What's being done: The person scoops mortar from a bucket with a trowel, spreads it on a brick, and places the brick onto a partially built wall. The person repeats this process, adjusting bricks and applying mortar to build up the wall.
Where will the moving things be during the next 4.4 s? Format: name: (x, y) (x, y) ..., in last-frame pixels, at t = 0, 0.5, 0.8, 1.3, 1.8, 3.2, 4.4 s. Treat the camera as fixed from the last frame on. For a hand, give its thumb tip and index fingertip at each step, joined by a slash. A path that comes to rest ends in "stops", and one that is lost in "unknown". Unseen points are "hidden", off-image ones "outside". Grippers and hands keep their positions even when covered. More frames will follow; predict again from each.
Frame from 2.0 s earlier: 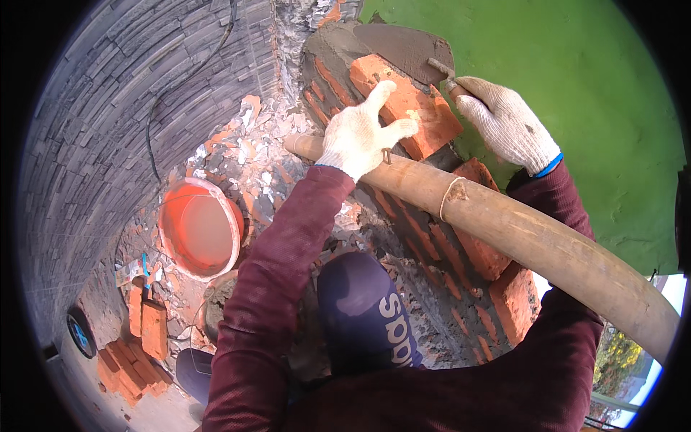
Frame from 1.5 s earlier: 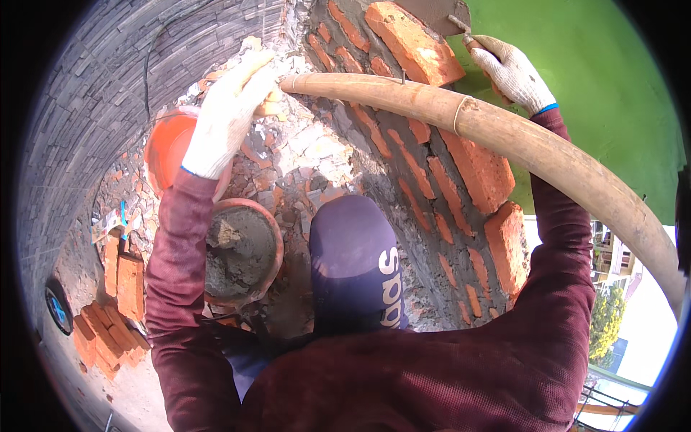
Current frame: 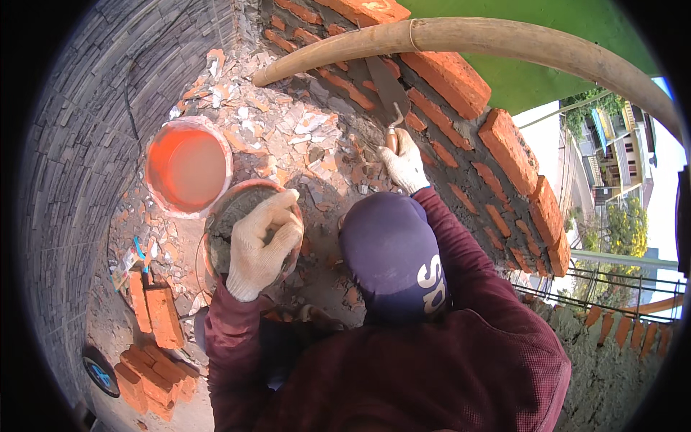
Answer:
steel trowel with wooden handle: (391, 99) (321, 162) (255, 196) (263, 207) (286, 217) (441, 124) (407, 124)
left hand: (293, 225)/(293, 195) (154, 219)/(141, 196) (153, 363)/(119, 330) outside/(121, 393) (173, 400)/(137, 368) (312, 335)/(295, 310) (316, 275)/(308, 260)
right hand: (383, 152)/(393, 133) (379, 154)/(364, 134) (295, 177)/(288, 164) (284, 197)/(283, 184) (346, 222)/(351, 206) (438, 177)/(442, 156) (402, 171)/(409, 158)

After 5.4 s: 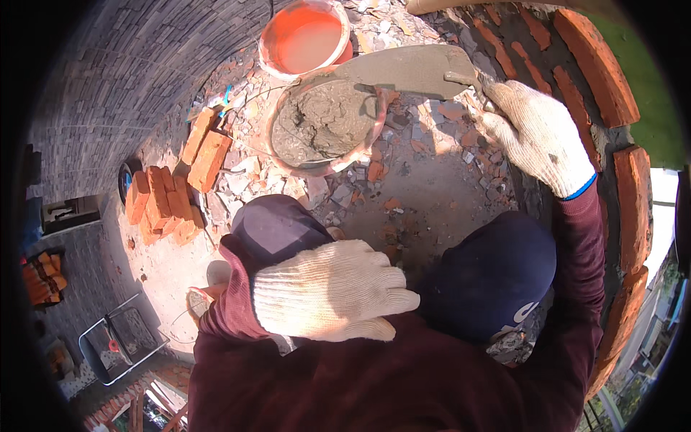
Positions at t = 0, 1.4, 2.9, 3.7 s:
steel trowel with wooden handle: (423, 71) (373, 58) (348, 118) (344, 119)
orange clay brick: (209, 161) (209, 161) (209, 161) (238, 179)
left hand: (379, 329)/(402, 286) (217, 276)/(220, 265) (159, 189)/(155, 193) (251, 203)/(219, 184)
right hand: (486, 121)/(488, 97) (454, 52)/(443, 30) (418, 129)/(401, 105) (402, 128)/(390, 113)

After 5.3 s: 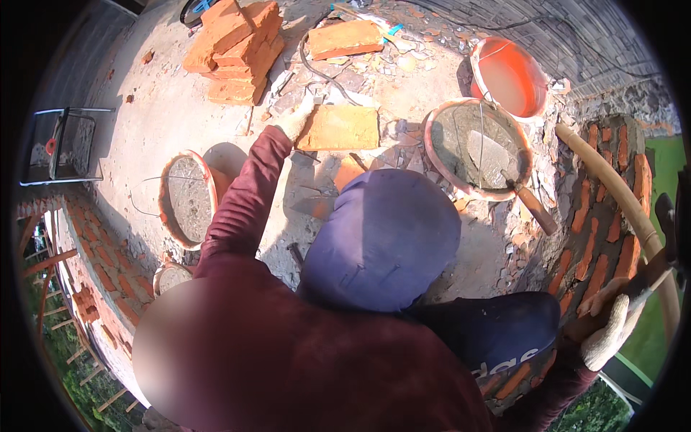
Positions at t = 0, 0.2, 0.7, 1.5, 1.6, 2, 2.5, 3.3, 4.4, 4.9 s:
hammer with taped wooden handle: (646, 279) (562, 85) (389, 134) (387, 153) (394, 162) (424, 195) (432, 203) stops
orange clay brick: (338, 127) (342, 123) (346, 132) (297, 129) (292, 124) (311, 98) outside (667, 145) (637, 148) (623, 58)
left hand: (319, 102)/(321, 112) (322, 92)/(317, 113) (321, 110)/(319, 113) (260, 112)/(264, 110) (256, 109)/(263, 107) (271, 90)/(293, 85) (476, 13)/outside (316, 55)/(312, 56) (308, 163)/(301, 152) outside/(403, 25)
right hand: (610, 304)/(618, 282) (523, 117)/(518, 105) (387, 150)/(395, 138) (381, 172)/(396, 166) (391, 188)/(405, 182) (390, 177)/(401, 160) outside unknown

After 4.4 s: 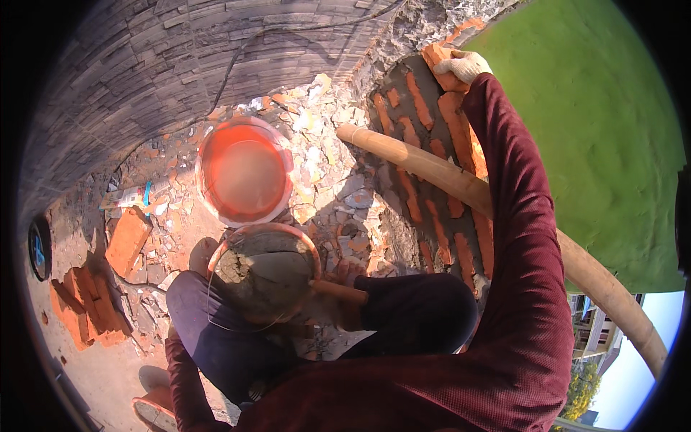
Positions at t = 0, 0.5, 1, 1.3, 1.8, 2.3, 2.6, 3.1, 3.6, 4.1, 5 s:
hammer with taped wooden handle: (270, 335) (270, 335) (270, 335) (254, 325) (204, 311) (168, 292) (149, 284) (232, 298) hidden hidden hidden
orange clay brick: (445, 67) (334, 15) (85, 265) (145, 293) (156, 295) (166, 285) (166, 299) (152, 320) (143, 243) (423, 50) (441, 68)
left hand: (193, 333)/(183, 326) (102, 248)/(138, 230) (70, 289)/(78, 256) (130, 301)/(126, 291) (143, 298)/(141, 293) (154, 293)/(147, 293) (155, 301)/(150, 299) (139, 328)/(144, 312) (135, 233)/(175, 209) (217, 185)/(261, 186) (189, 209)/(219, 194)
right hand: (436, 69)/(451, 53) (350, 16)/(340, 6) (139, 322)/(124, 290) (286, 343)/(266, 324) (231, 339)/(225, 324) (180, 308)/(181, 291) (179, 312)/(174, 293) (253, 322)/(238, 294) (153, 310)/(162, 246) (417, 77)/(459, 40) (433, 73)/(449, 67)

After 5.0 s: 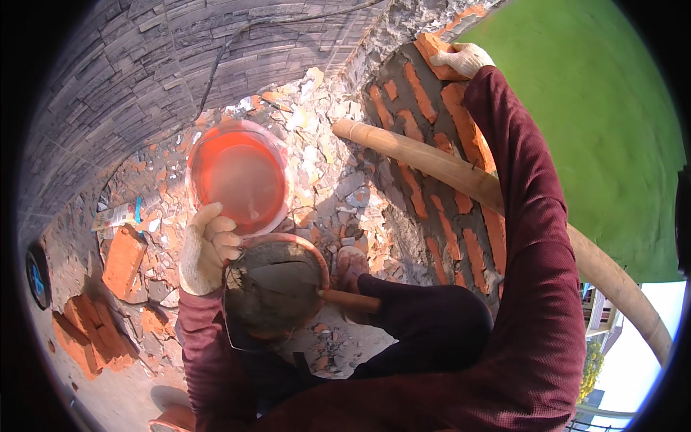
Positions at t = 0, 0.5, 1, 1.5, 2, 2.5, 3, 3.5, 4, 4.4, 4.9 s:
steel trowel with wooden handle: (302, 289) (302, 289) (302, 289) (302, 289) (302, 289) (302, 289) (302, 289) (302, 289) (302, 289) (299, 279) (377, 174)
left hand: (184, 227)/(214, 205) (188, 222)/(214, 203) (189, 225)/(217, 207) (192, 219)/(217, 202) (194, 223)/(219, 205) (178, 224)/(208, 202) (181, 220)/(209, 200) (175, 220)/(204, 198) (173, 224)/(200, 205) (179, 209)/(202, 194) (175, 206)/(193, 194)
right hand: (433, 62)/(447, 55) (432, 57)/(442, 48) (432, 61)/(443, 49) (430, 57)/(442, 47) (440, 54)/(440, 49) (440, 56)/(439, 49) (442, 53)/(447, 44) (442, 52)/(449, 45) (441, 17)/(446, 27) (336, 298)/(345, 270) (391, 245)/(397, 231)

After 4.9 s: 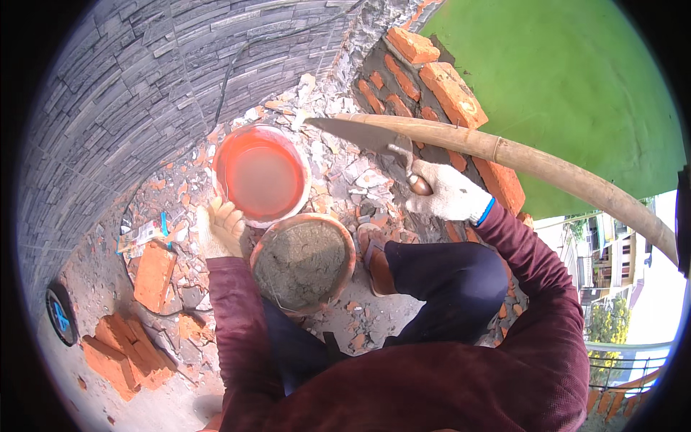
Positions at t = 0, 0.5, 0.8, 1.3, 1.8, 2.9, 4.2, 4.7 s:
steel trowel with wooden handle: (378, 140) (385, 75) (408, 89) (412, 76) (408, 31) (303, 225) (397, 225) (470, 22)
left hand: (201, 211)/(216, 199) (190, 212)/(213, 199) (192, 212)/(215, 199) (197, 217)/(217, 208) (203, 223)/(225, 212) (262, 277)/(235, 247) outside/(339, 429) (394, 398)/(363, 393)
right hand: (401, 200)/(404, 190) (369, 98)/(377, 95) (382, 111)/(387, 113) (421, 113)/(426, 116) (422, 34)/(434, 37) (342, 220)/(336, 212) (480, 265)/(460, 249) (485, 53)/(489, 57)

